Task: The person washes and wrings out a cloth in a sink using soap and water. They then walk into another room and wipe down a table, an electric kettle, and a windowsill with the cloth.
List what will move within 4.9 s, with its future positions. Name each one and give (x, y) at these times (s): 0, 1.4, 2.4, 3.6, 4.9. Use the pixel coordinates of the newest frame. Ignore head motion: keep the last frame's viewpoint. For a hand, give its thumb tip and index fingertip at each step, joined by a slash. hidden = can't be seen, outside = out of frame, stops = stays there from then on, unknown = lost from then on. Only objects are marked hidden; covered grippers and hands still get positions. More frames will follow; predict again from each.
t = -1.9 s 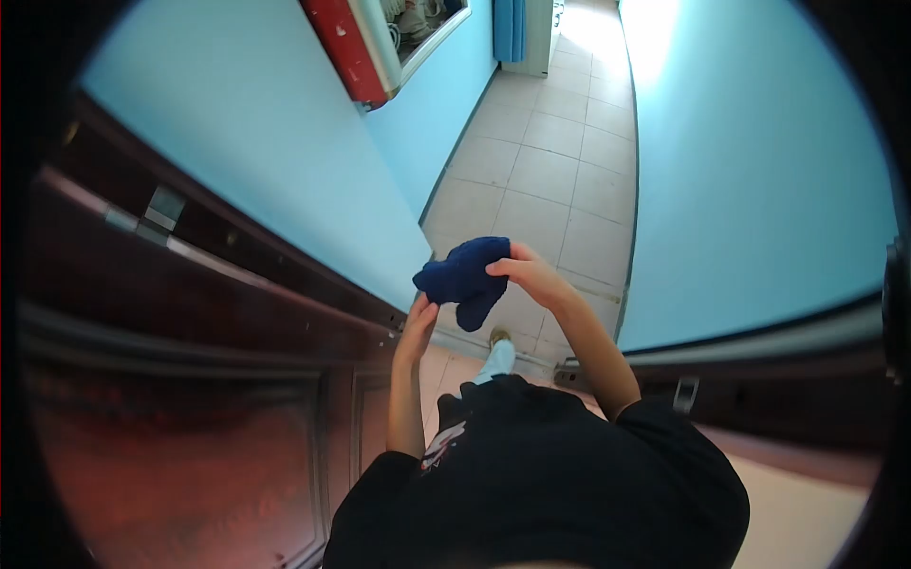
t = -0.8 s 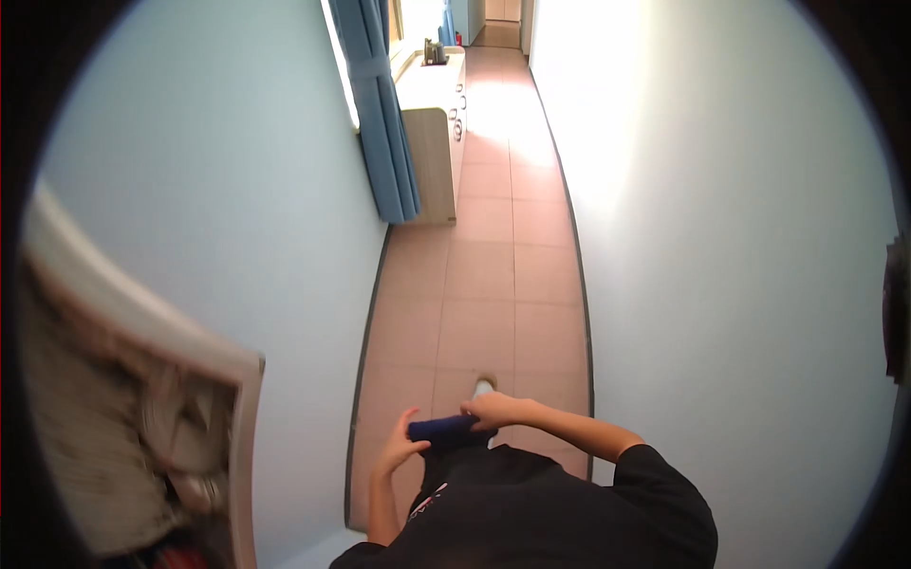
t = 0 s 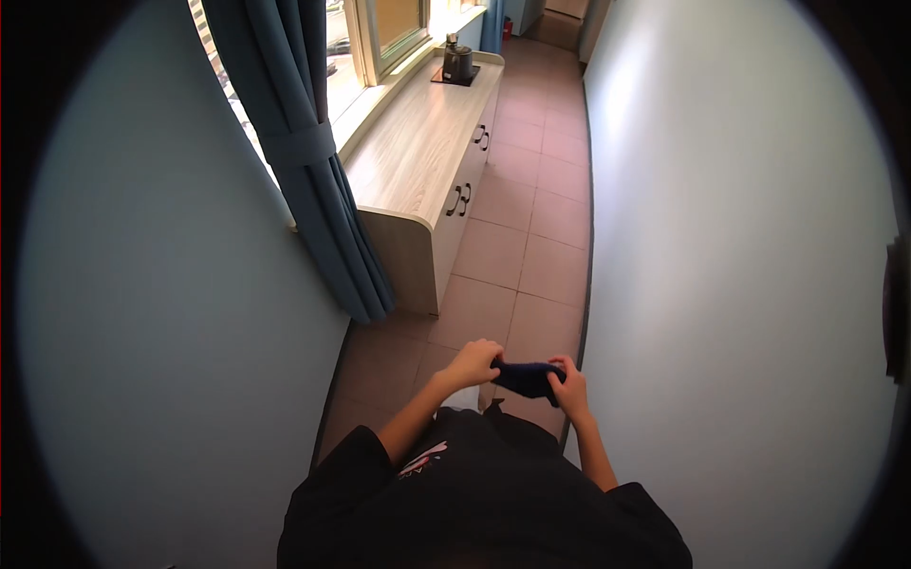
dark blue cloth: (528, 378) (412, 106) (395, 181) (430, 112) (489, 60)
left hand: (496, 371)/(499, 362) (379, 219)/(372, 237) (372, 205)/(375, 220) (456, 125)/(445, 125) (457, 57)/(453, 57)
right hand: (551, 373)/(553, 362) (407, 112)/(397, 104) (408, 192)/(386, 193) (440, 118)/(424, 113) (491, 64)/(483, 60)

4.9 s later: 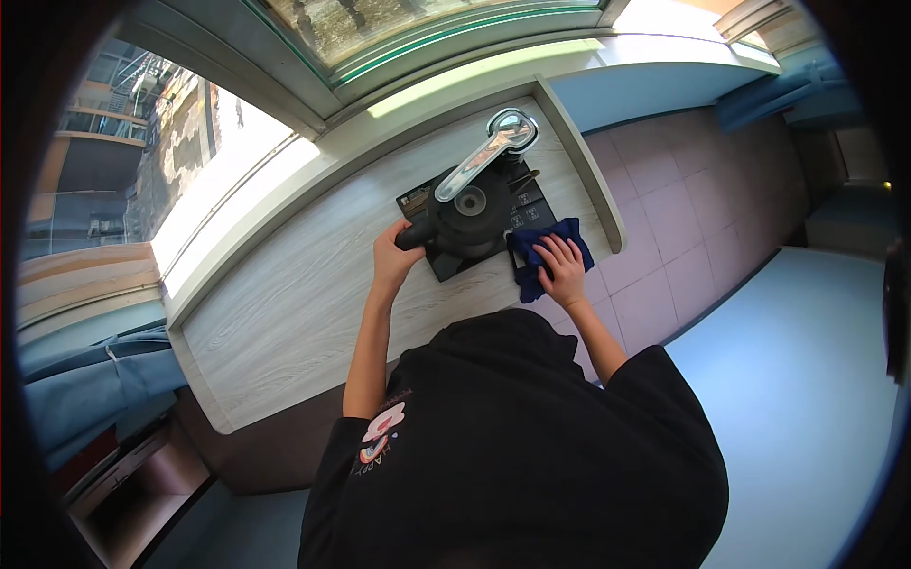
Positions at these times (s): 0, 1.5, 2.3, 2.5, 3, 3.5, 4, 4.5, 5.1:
dark blue cloth: (549, 256) (419, 209) (448, 183) (479, 219) (533, 204) (533, 258) (544, 246) (547, 161) (433, 172)
black gooseneck kettle: (468, 213) (362, 304) (358, 295) (368, 287) (421, 238) (439, 227) (466, 235) (462, 211) (458, 223)
left hand: (420, 247)/(414, 241) (335, 354)/(327, 351) (336, 350)/(326, 347) (340, 340)/(332, 335) (383, 292)/(374, 287) (402, 277)/(393, 274) (423, 280)/(414, 274) (417, 252)/(410, 243) (418, 250)/(412, 243)
right hand: (543, 267)/(538, 246) (410, 218)/(400, 205) (468, 202)/(459, 186) (489, 221)/(479, 197) (530, 219)/(523, 195) (545, 280)/(526, 266) (554, 273)/(540, 255) (550, 176)/(556, 153) (444, 208)/(431, 191)

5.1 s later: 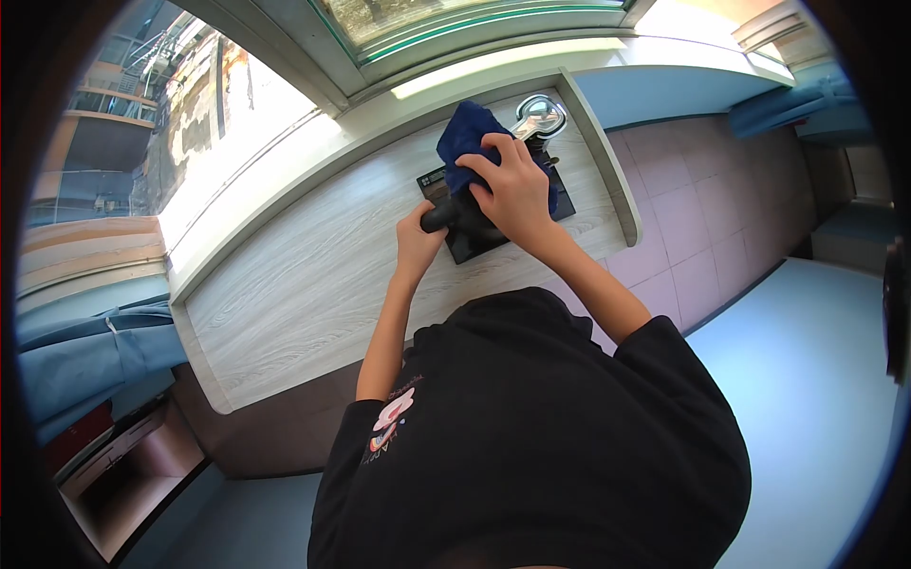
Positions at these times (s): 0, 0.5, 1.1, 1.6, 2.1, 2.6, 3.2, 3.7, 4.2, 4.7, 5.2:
dark blue cloth: (471, 142) (474, 133) (571, 103) (561, 141) (579, 119) (568, 131) (570, 163) (569, 162) (579, 165) (575, 138) (524, 119)
left hand: (442, 226)/(436, 217) (463, 168)/(456, 150) (521, 143)/(501, 145) (523, 147)/(497, 151) (525, 146)/(502, 146) (510, 138)/(496, 132) (403, 219)/(402, 209) (404, 226)/(415, 213) (420, 223)/(429, 209) (409, 212)/(406, 200) (391, 201)/(374, 178)
right hand: (478, 180)/(469, 161) (491, 153)/(479, 133) (576, 87)/(577, 76) (557, 131)/(552, 122) (581, 135)/(586, 118) (557, 152)/(551, 137) (557, 178)/(556, 164) (556, 177)/(556, 165) (569, 178)/(569, 168) (567, 163)/(561, 145) (546, 138)/(534, 127)

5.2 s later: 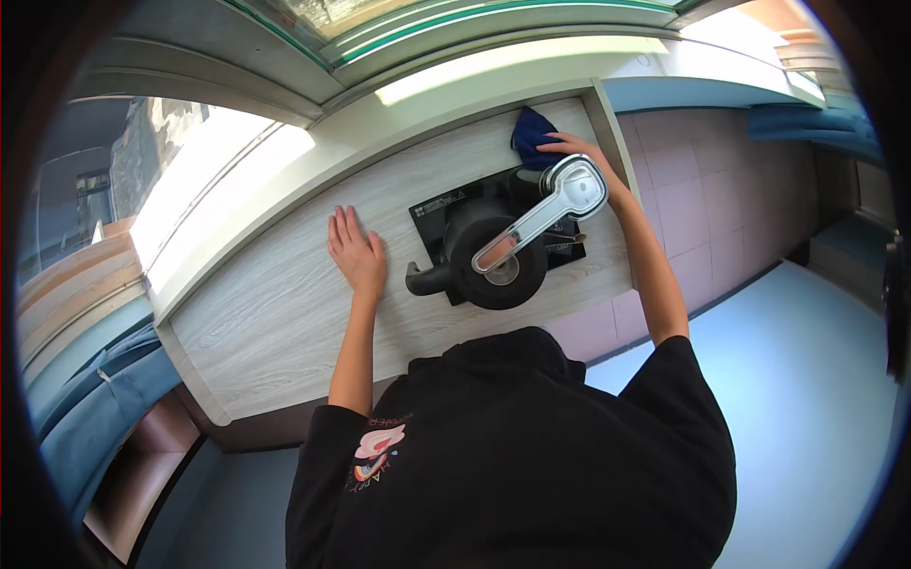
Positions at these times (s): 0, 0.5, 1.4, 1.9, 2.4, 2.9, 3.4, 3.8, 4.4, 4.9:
dark blue cloth: (535, 139) (477, 151) (503, 314) (453, 321) (416, 312) (392, 301) (409, 339) (412, 335) (442, 345) (486, 351)
left hand: (371, 233)/(351, 208) (370, 233)/(351, 208) (295, 340)/(284, 328) (276, 406)/(283, 415) (268, 402)/(276, 409) (270, 405)/(277, 412) (268, 400)/(275, 407) (269, 400)/(275, 407) (268, 401)/(275, 407) (267, 408)/(274, 403)
right hand: (559, 167)/(546, 150) (517, 142)/(493, 150) (510, 341)/(503, 324) (437, 338)/(440, 317) (405, 323)/(405, 302) (386, 313)/(378, 293) (404, 359)/(399, 336) (403, 352)/(398, 324) (429, 353)/(437, 323) (474, 359)/(485, 333)

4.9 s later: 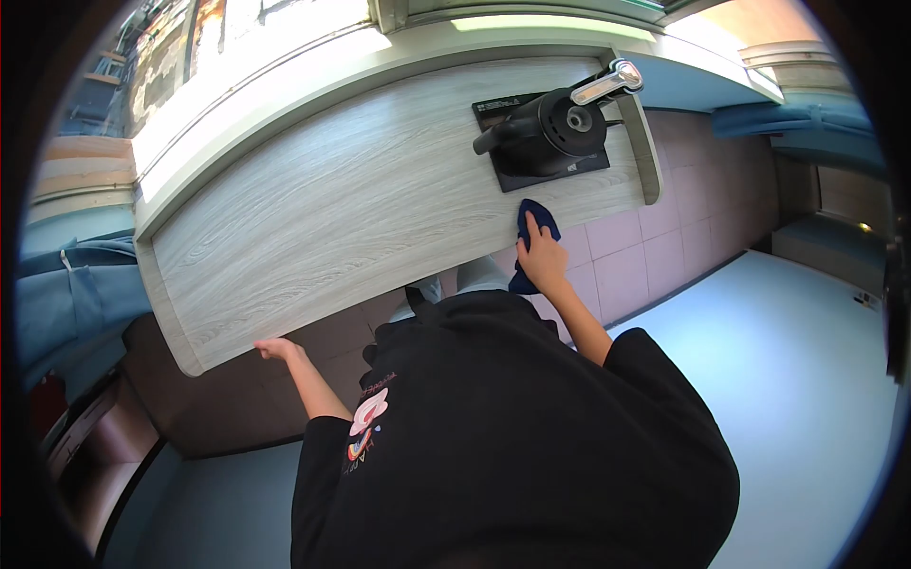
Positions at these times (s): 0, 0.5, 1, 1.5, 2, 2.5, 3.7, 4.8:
dark blue cloth: (535, 230) (625, 167) (619, 94) (632, 201) (388, 112) (207, 208) (143, 192) (332, 116)
left hand: (253, 341)/(259, 342) (306, 335)/(302, 349) (343, 318)/(329, 334) (310, 331)/(298, 339) (204, 352)/(188, 357) (169, 333)/(164, 337) stops
right hand: (522, 241)/(535, 212) (621, 177)/(620, 158) (614, 109)/(609, 97) (627, 224)/(624, 202) (407, 102)/(407, 79) (209, 207)/(195, 202) (154, 191)/(142, 197) (308, 128)/(328, 111)

